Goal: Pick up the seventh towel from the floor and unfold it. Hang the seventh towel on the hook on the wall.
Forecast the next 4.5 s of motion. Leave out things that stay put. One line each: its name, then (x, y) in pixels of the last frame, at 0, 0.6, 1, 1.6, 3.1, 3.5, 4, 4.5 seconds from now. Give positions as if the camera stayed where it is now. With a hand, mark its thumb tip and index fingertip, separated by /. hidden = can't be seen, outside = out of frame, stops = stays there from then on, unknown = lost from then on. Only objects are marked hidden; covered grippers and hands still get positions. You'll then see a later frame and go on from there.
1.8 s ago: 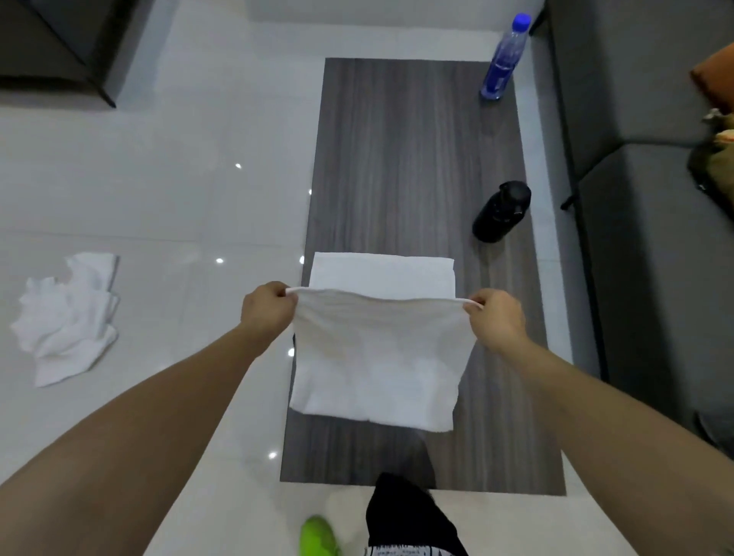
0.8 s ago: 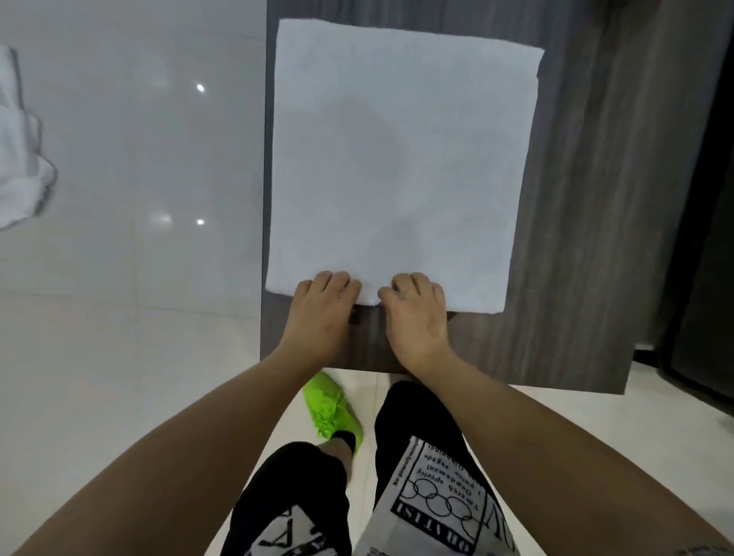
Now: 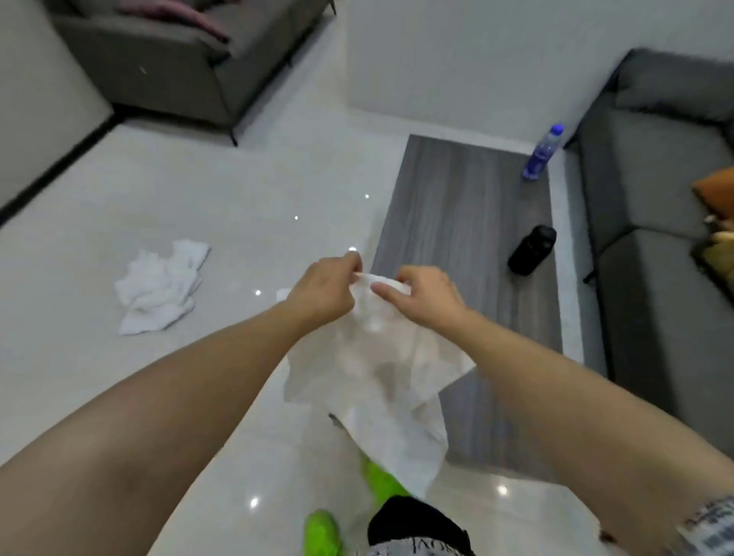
white towel: (378, 373) (4, 236) outside hidden hidden hidden hidden hidden
left hand: (340, 286)/(353, 277) outside unknown
right hand: (376, 280)/(400, 294) outside unknown

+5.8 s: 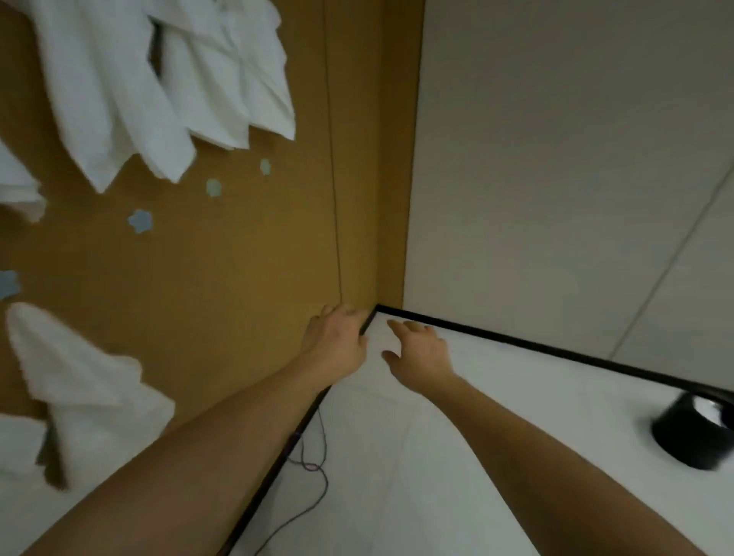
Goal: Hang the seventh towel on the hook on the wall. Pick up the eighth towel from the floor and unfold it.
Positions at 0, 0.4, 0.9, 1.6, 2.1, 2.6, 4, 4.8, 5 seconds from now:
left hand: (361, 330)/(361, 317) (689, 406)/(676, 372) outside outside outside outside outside unknown
right hand: (384, 348)/(391, 316) (698, 430)/(715, 399) outside outside outside outside outside unknown

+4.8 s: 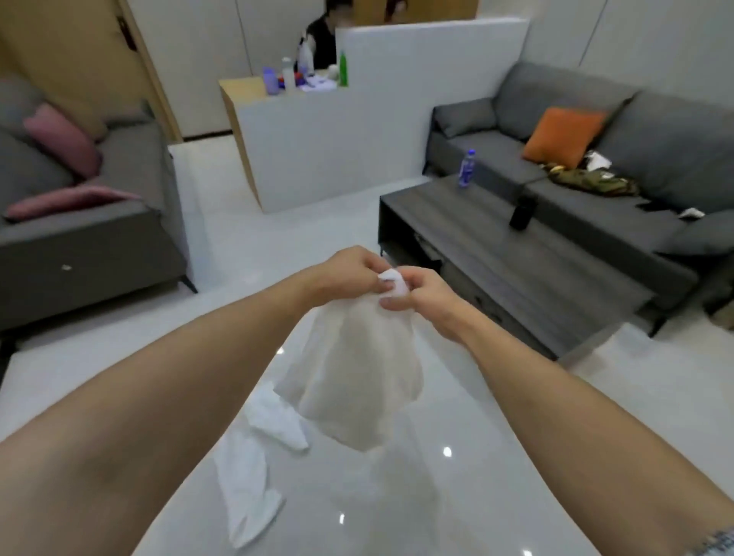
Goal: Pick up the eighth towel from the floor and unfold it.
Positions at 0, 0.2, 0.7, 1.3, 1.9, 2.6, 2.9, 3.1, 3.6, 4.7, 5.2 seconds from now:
white towel: (353, 367) (430, 308) (605, 273) outside outside (622, 153) (579, 141) (561, 122) (563, 121) (584, 266) (540, 260)
left hand: (389, 285)/(395, 288) (479, 237)/(485, 240) (642, 148)/(636, 160) outside outside (644, 51)/(632, 52) (564, 50)/(562, 50) (539, 38)/(539, 38) (554, 84)/(563, 81) (569, 265)/(573, 265) (504, 240)/(490, 243)
right hand: (383, 308)/(378, 291) (470, 260)/(472, 251) (699, 213)/(706, 213) outside outside (700, 85)/(711, 89) (628, 58)/(633, 64) (600, 42)/(598, 51) (615, 86)/(604, 88) (624, 242)/(626, 245) (547, 216)/(544, 216)

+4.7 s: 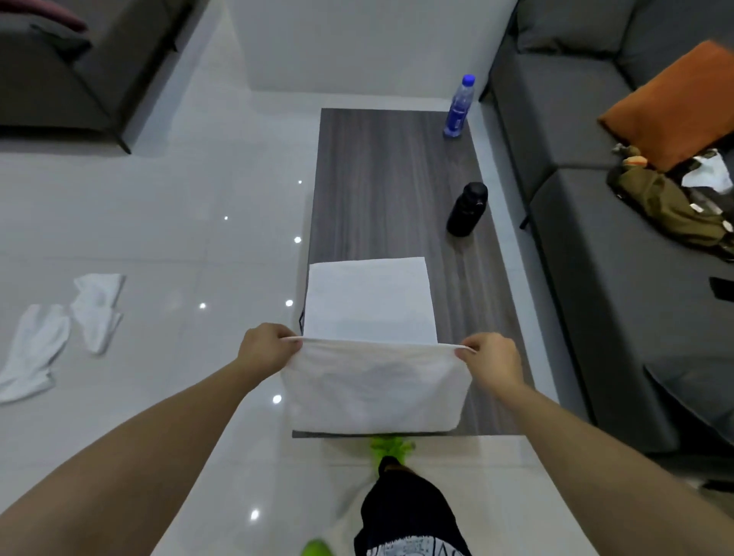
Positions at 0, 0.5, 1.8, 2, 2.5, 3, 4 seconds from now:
white towel: (373, 350) (369, 291) (370, 340) (369, 367) (371, 370) (375, 359) (375, 368)
left hand: (296, 342)/(300, 346) (305, 246)/(294, 242) (296, 394)/(296, 390) (296, 431)/(298, 420) (305, 410)/(298, 405) (349, 321)/(345, 301) (338, 337)/(335, 339)
right hand: (459, 349)/(459, 355) (430, 237)/(435, 234) (444, 395)/(440, 390) (435, 426)/(435, 421) (442, 411)/(442, 412) (419, 320)/(426, 307) (416, 326)/(425, 334)

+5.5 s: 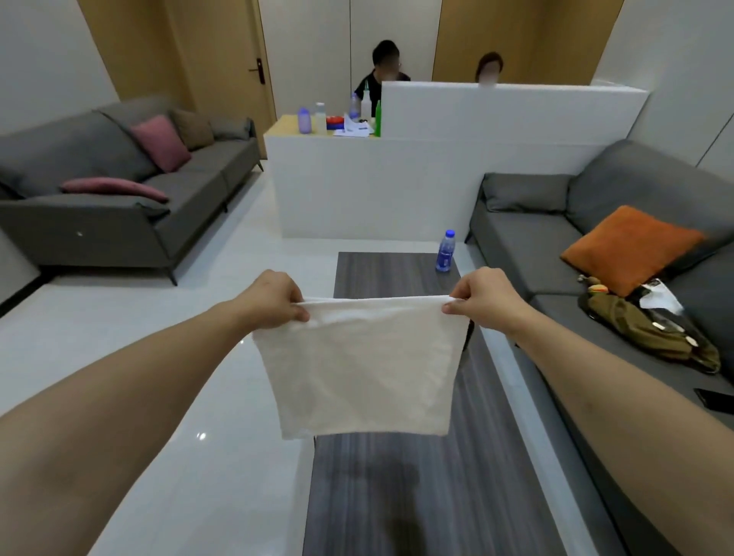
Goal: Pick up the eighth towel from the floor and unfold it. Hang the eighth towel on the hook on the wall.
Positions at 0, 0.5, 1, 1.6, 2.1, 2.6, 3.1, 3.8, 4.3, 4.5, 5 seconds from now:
white towel: (365, 367) (383, 341) (385, 302) (399, 298) (391, 397) (395, 464) (396, 455) (392, 445) (207, 388) outside hidden
left hand: (307, 316)/(295, 314) (317, 314)/(307, 312) (351, 273)/(326, 259) (341, 279)/(337, 278) (337, 432)/(334, 427) (328, 554)/(329, 552) (374, 413)/(373, 408) (368, 396)/(364, 399) (162, 381)/(158, 389) outside unknown
right hand: (444, 306)/(452, 308) (463, 289)/(463, 288) (460, 270)/(454, 264) (464, 279)/(461, 279) (465, 433)/(460, 433) (474, 551)/(473, 553) (403, 417)/(405, 407) (395, 396)/(401, 395) (231, 357)/(244, 354) outside unknown

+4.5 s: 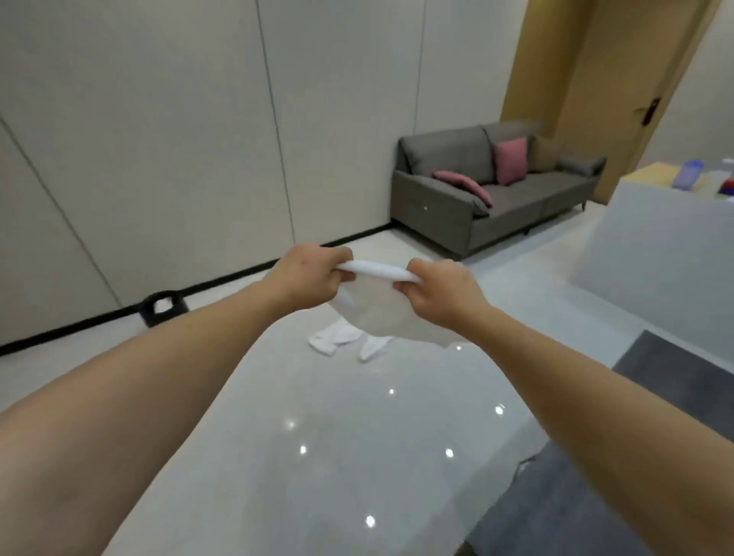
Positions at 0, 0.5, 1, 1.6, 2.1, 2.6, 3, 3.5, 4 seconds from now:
white towel: (384, 304) outside outside outside hidden hidden hidden hidden hidden
left hand: (345, 272)/(342, 275) outside outside unknown
right hand: (398, 281)/(418, 286) outside outside unknown

